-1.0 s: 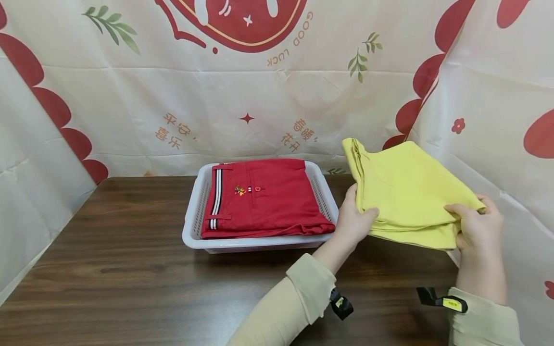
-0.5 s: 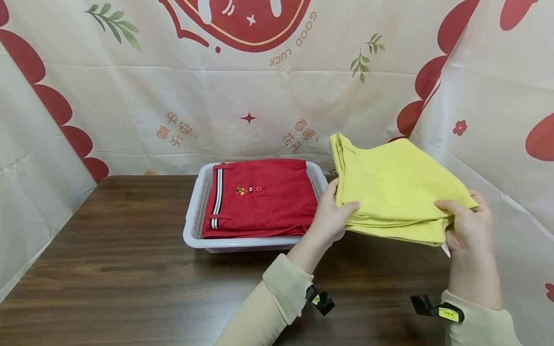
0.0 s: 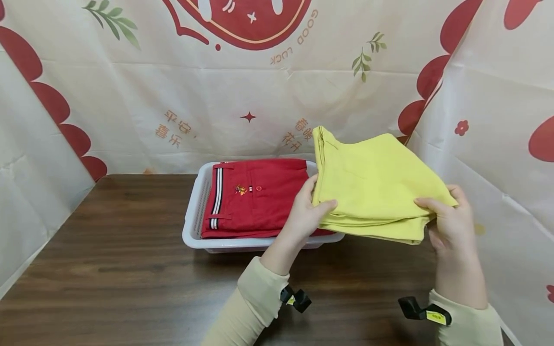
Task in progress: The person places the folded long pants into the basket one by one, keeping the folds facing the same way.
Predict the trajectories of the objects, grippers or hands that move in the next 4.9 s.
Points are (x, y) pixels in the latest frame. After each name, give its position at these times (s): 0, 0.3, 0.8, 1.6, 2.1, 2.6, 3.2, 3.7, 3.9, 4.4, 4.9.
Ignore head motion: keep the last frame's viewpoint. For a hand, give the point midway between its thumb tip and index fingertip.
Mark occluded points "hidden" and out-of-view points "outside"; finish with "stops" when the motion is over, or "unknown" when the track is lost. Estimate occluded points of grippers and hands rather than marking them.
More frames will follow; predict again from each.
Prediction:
folded yellow pants: (381, 186) (366, 184) (330, 176) (289, 179) (281, 188) (275, 190) (276, 201) (272, 188) (271, 192) stops
left hand: (341, 187) (326, 182) (293, 176) (247, 180) (243, 182) (237, 185) (238, 188) (230, 174) (230, 177) (234, 181) (236, 186)
right hand: (433, 196) (419, 191) (384, 180) (342, 177) (343, 175) (332, 179) (326, 193) (327, 182) (324, 183) stops

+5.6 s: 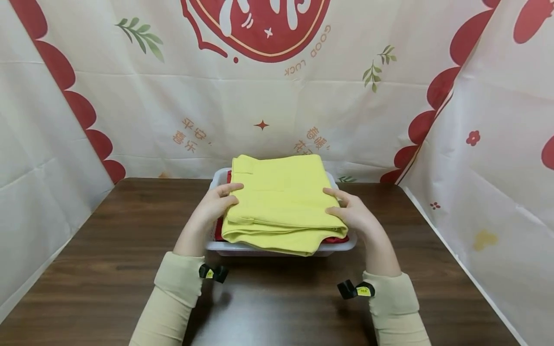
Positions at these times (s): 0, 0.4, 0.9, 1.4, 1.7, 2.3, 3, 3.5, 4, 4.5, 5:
left hand: (249, 192) (249, 174) (254, 173) (255, 176) (255, 177) (255, 178) (262, 210) (267, 221) stops
right hand: (334, 198) (336, 180) (322, 178) (322, 183) (323, 185) (324, 185) (330, 216) (323, 224) (321, 226) (319, 230) (321, 225)

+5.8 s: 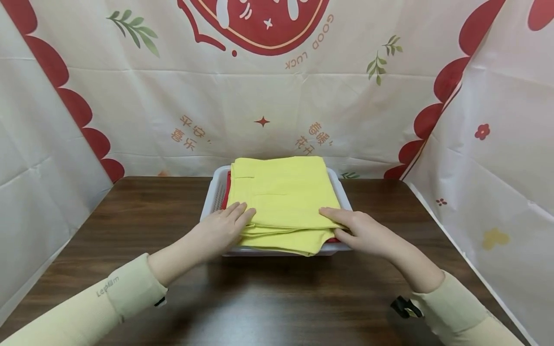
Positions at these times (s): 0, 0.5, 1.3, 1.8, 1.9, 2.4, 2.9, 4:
left hand: (257, 219) (255, 219) (254, 219) (254, 219) (254, 219) (251, 217) (253, 230) (253, 236)
right hand: (334, 221) (341, 221) (344, 224) (341, 226) (341, 226) (346, 226) (342, 233) (326, 246)

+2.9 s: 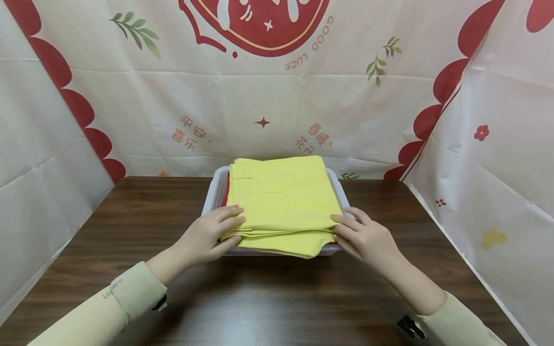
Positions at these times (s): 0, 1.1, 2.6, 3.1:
left hand: (252, 229) (252, 236) (255, 183) unknown
right hand: (341, 233) (326, 246) unknown

